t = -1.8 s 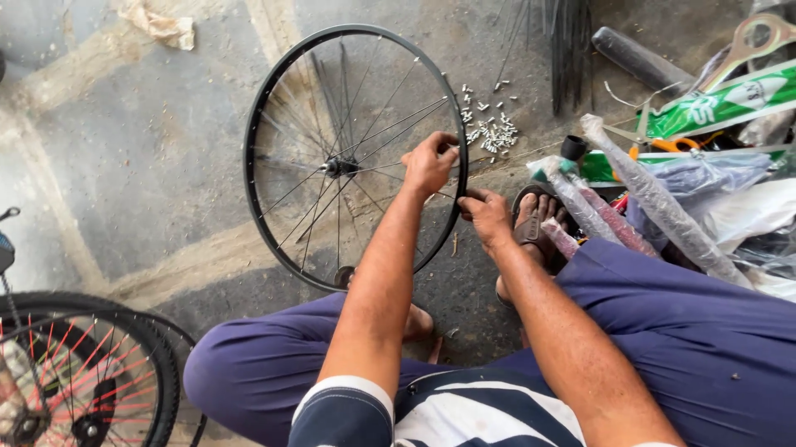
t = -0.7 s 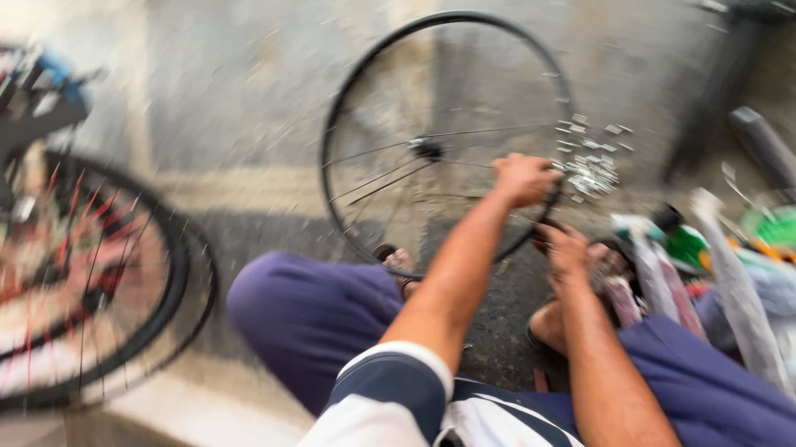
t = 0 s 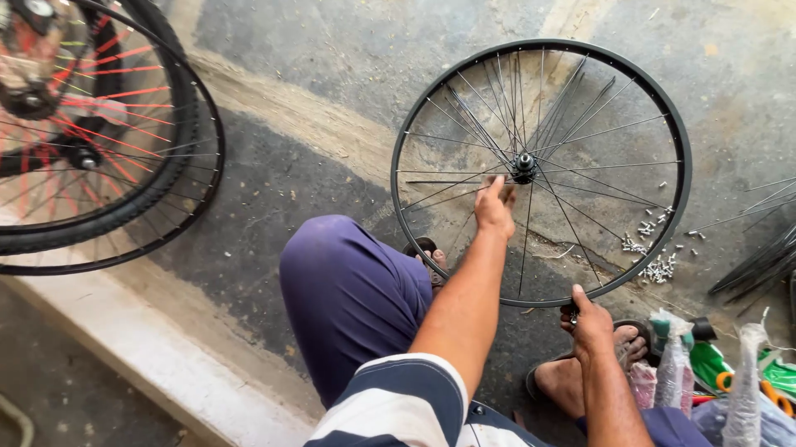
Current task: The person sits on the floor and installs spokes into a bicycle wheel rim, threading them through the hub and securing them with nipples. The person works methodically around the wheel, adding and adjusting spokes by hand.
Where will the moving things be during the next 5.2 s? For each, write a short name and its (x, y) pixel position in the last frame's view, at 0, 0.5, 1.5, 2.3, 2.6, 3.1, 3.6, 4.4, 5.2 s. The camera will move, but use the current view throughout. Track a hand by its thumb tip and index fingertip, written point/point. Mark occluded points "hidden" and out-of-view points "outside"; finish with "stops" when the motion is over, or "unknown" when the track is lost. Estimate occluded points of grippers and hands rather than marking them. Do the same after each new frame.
black spoked bicycle wheel: (537, 171) (536, 179) (528, 185) (526, 180) (532, 183) stops
left hand: (500, 171)/(498, 169) (497, 163)/(490, 157) (558, 268)/(551, 263) (589, 286)/(575, 276) (596, 290)/(579, 282) stops
right hand: (577, 286)/(569, 299) (587, 297)/(579, 311) (555, 282)/(557, 298) (617, 322)/(614, 318) (629, 326)/(627, 326) (605, 328)/(610, 322) (604, 323)/(608, 315) (609, 327)/(616, 323) (602, 323)/(606, 316)

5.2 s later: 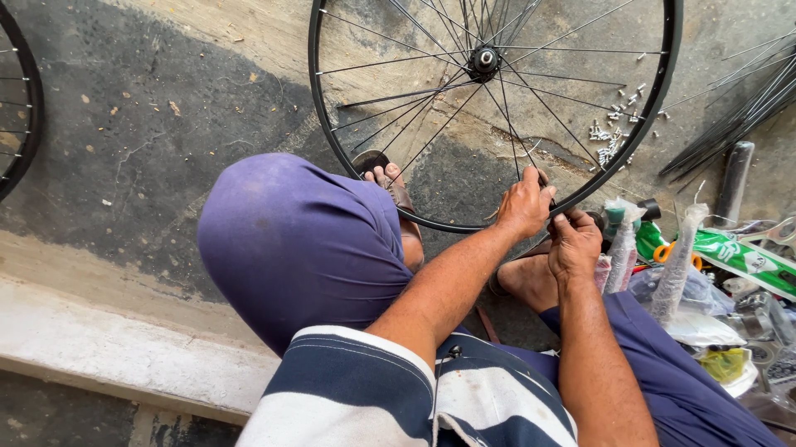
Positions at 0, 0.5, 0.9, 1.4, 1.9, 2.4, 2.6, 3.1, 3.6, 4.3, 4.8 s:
black spoked bicycle wheel: (491, 66) (491, 67) (491, 65) (488, 64) (490, 64) (489, 64) (488, 64) (486, 59) (476, 58) stops
left hand: (552, 187)/(538, 181) (552, 187)/(540, 180) (553, 185)/(541, 179) (550, 184)/(539, 178) (552, 185)/(539, 180) (553, 186)/(538, 179) (551, 186)/(538, 180) (561, 188)/(563, 177) (543, 203)/(548, 182) (533, 191)/(543, 179) (534, 188)/(543, 175)
right hand: (558, 214)/(562, 206) (557, 214)/(562, 206) (560, 211)/(565, 204) (555, 214)/(561, 209) (565, 215)/(571, 210) (556, 214)/(562, 208) (554, 214)/(559, 207) (554, 209)/(561, 203) (539, 212)/(552, 205) (507, 221)/(505, 212) (514, 219)/(512, 211)

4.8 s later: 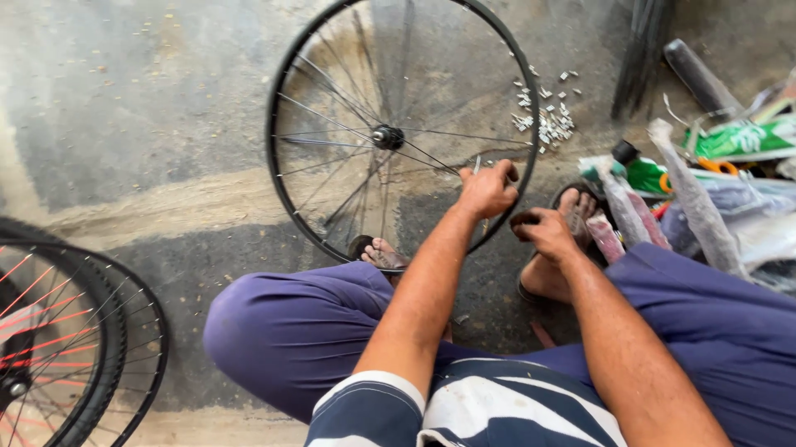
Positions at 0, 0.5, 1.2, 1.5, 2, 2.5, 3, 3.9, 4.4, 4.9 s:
black spoked bicycle wheel: (399, 134) (407, 129) (427, 157) (427, 158) (426, 150) (407, 121) (411, 123) stops
left hand: (510, 193)/(513, 178) (517, 189)/(521, 175) (529, 180)/(534, 164) (527, 179)/(534, 163) (522, 177)/(527, 158) (496, 193)/(491, 193) (519, 189)/(510, 184) stops
right hand: (515, 226)/(511, 221) (517, 221)/(519, 219) (524, 222)/(524, 214) (523, 220)/(524, 215) (522, 219)/(522, 213) (520, 208)/(518, 204) (540, 208)/(542, 199) (543, 205)/(544, 196) (541, 205)/(542, 200) (544, 199)/(548, 191)

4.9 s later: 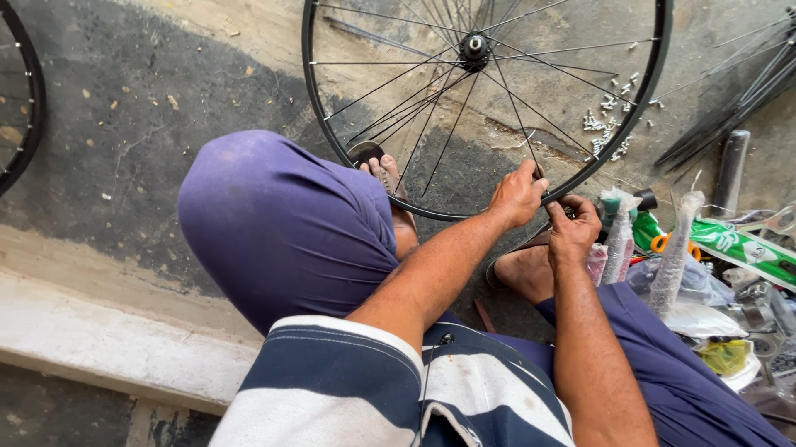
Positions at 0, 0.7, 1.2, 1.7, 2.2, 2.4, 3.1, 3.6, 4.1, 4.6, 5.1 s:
black spoked bicycle wheel: (484, 53) (480, 49) (478, 57) (479, 57) (480, 56) (477, 55) (468, 49) (473, 32) (473, 30) (472, 25) (474, 7)
left hand: (547, 179)/(537, 175) (556, 187)/(565, 171) (554, 186)/(563, 169) (547, 188)/(558, 174) (547, 187)/(560, 174) (545, 188)/(557, 175) (537, 180)/(546, 168) (481, 109)/(469, 73) (445, 89)/(414, 58) (445, 73)/(441, 63) (487, 88)/(486, 86)
right hand: (551, 202)/(558, 197) (549, 193)/(559, 187) (544, 193)/(557, 185) (553, 197)/(557, 186) (543, 199)/(544, 192) (537, 198)/(537, 194) (517, 197)/(516, 194) (507, 178)/(504, 173) (504, 177)/(504, 172) (506, 169)/(505, 163) (500, 160)/(501, 156)

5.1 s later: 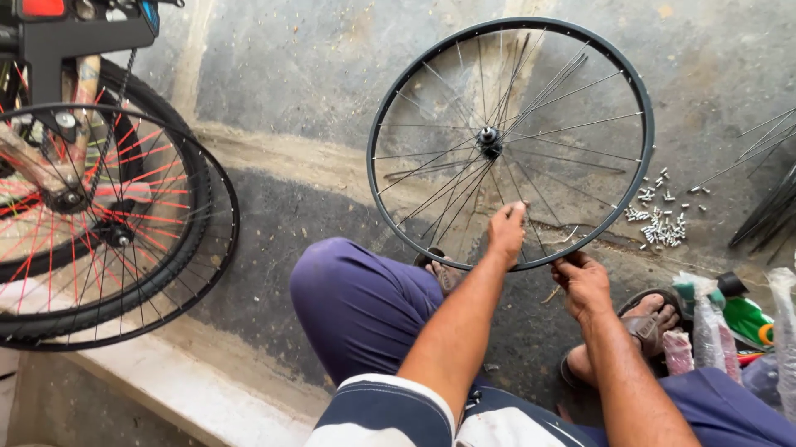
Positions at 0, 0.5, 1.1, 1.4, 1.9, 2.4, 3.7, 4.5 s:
black spoked bicycle wheel: (507, 145) (511, 150) (506, 155) (518, 156) (521, 155) (521, 156) (500, 159) (499, 159)
left hand: (525, 198)/(526, 196) (531, 238)/(525, 232) (581, 249)/(574, 243) (591, 250)/(583, 247) (593, 250)/(586, 250) (592, 251)/(586, 251) (570, 237)/(555, 234) (576, 255)/(584, 242)
right hand: (557, 257)/(557, 252) (567, 258)/(567, 253) (604, 278)/(607, 273) (610, 275)/(615, 268) (604, 279)/(608, 270) (606, 278)/(611, 269) (592, 273)/(599, 267) (588, 284)/(584, 274)

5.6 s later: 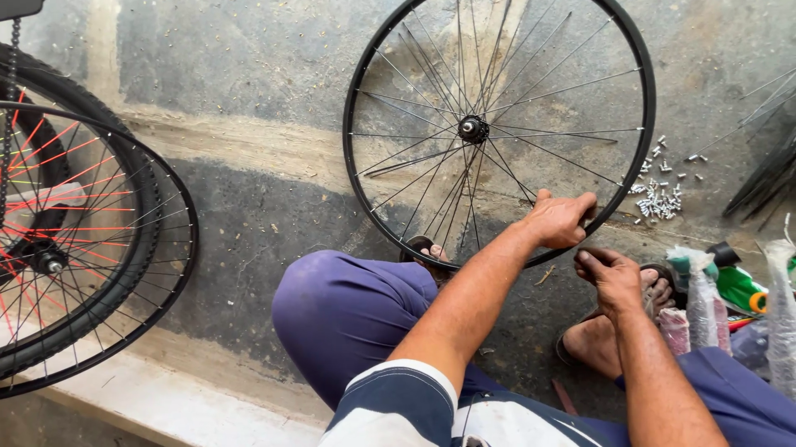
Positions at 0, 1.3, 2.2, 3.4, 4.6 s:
left hand: (578, 228)/(588, 218) (571, 209)/(574, 200) (571, 227)/(564, 218) (584, 229)/(578, 225) (582, 234)/(588, 219)
right hand: (583, 254)/(582, 249) (561, 248)/(559, 246) (589, 253)/(591, 245) (595, 256)/(597, 250) (581, 235)/(589, 224)

